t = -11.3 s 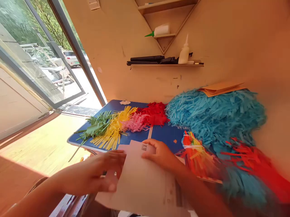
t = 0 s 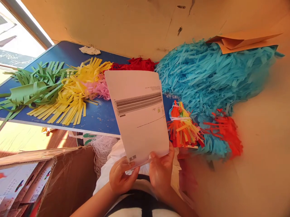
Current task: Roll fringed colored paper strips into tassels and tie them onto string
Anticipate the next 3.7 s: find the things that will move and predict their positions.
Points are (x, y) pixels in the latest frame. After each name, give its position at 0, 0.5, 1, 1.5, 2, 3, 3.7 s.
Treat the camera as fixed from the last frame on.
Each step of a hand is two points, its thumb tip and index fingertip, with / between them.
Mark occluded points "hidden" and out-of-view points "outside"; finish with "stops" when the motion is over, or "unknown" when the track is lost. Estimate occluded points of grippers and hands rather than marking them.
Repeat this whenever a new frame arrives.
white tassel bunting package: (140, 118) (141, 117) (145, 115) (141, 114) (135, 114) (133, 119) (185, 124)
left hand: (135, 167)/(134, 166) (138, 166)/(137, 168) (139, 165)/(142, 157) (140, 162)/(147, 158) (137, 160)/(141, 152) (137, 165)/(132, 156) (136, 168)/(138, 148)
right hand: (154, 152)/(168, 140) (153, 151)/(167, 140) (154, 151)/(170, 140) (153, 155)/(172, 143) (151, 156)/(167, 139) (151, 158)/(157, 145) (163, 161)/(159, 148)

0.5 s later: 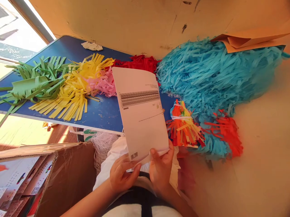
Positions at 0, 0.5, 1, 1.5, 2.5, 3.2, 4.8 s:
white tassel bunting package: (142, 115) (147, 112) (143, 111) (137, 111) (134, 117) (187, 122) (181, 163)
left hand: (138, 163)/(137, 164) (139, 162)/(142, 154) (140, 159)/(147, 155) (138, 157)/(141, 150) (137, 162)/(132, 153) (137, 164)/(139, 144) (168, 150)/(174, 151)
right hand: (154, 149)/(168, 138) (154, 149)/(170, 138) (154, 152)/(172, 141) (151, 154)/(167, 137) (152, 156)/(158, 143) (163, 159)/(160, 146) unknown

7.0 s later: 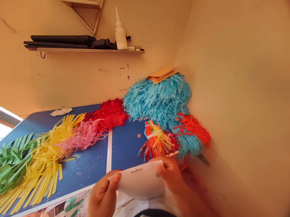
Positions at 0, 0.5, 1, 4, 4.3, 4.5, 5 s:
white tassel bunting package: (140, 182) (150, 186) (151, 182) hidden outside outside outside
folded orange paper sheet: (163, 75) (163, 75) (163, 75) (130, 190) (135, 194) (140, 195) (148, 199)
right hand: (155, 165)/(148, 166) (169, 166)/(172, 178) (165, 163)/(172, 179) (156, 176)/(150, 167) (153, 167)/(145, 164) (147, 191)/(131, 188) (127, 181)/(120, 187)

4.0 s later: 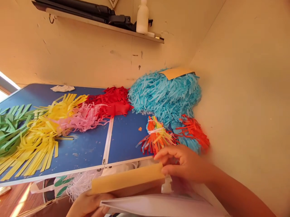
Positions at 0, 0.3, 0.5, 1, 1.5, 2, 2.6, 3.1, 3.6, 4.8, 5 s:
white tassel bunting package: hidden (148, 210) (138, 211) outside (130, 197) outside (131, 216) (128, 206) (139, 180) (148, 163) (149, 163)
folded orange paper sheet: (128, 180) (132, 183) (138, 187) (145, 193) (142, 172) (118, 175) (139, 178) (142, 161) (129, 148) (135, 146) (136, 146)
right hand: (160, 172)/(154, 162) (158, 163)/(150, 158) (152, 185)/(135, 179) (134, 172)/(123, 176) (121, 158)/(121, 164) (124, 159)/(109, 152) (121, 175)/(117, 177) (140, 143)/(140, 147) (143, 207)/(142, 208) (134, 173)/(133, 174) (134, 172)/(133, 174)

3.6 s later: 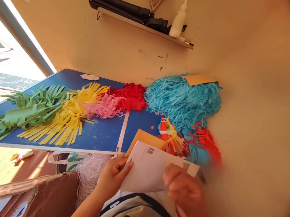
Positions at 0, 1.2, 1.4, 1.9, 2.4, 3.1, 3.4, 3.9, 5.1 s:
white tassel bunting package: (154, 170) (163, 157) (164, 158) (158, 166) (145, 172) (158, 186) (153, 182) (147, 176) (90, 183)
folded orange paper sheet: (146, 140) (149, 140) (150, 140) (146, 143) (140, 144) (143, 154) (138, 148) (134, 135) (131, 130)
left hand: (136, 159)/(136, 170) (144, 162)/(146, 170) (144, 163)/(147, 169) (142, 166)/(140, 172) (129, 165)/(126, 172) (136, 178)/(137, 167) (127, 153)/(128, 139) (121, 130)/(125, 126) (43, 165)/(66, 161)
right hand: (167, 191)/(166, 192) (150, 163)/(148, 164) (150, 163)/(148, 164) (161, 165)/(168, 167) (176, 173)/(177, 155) (173, 181)/(175, 181) (167, 175)/(166, 174) (161, 169)/(160, 169) (147, 190)/(138, 170)

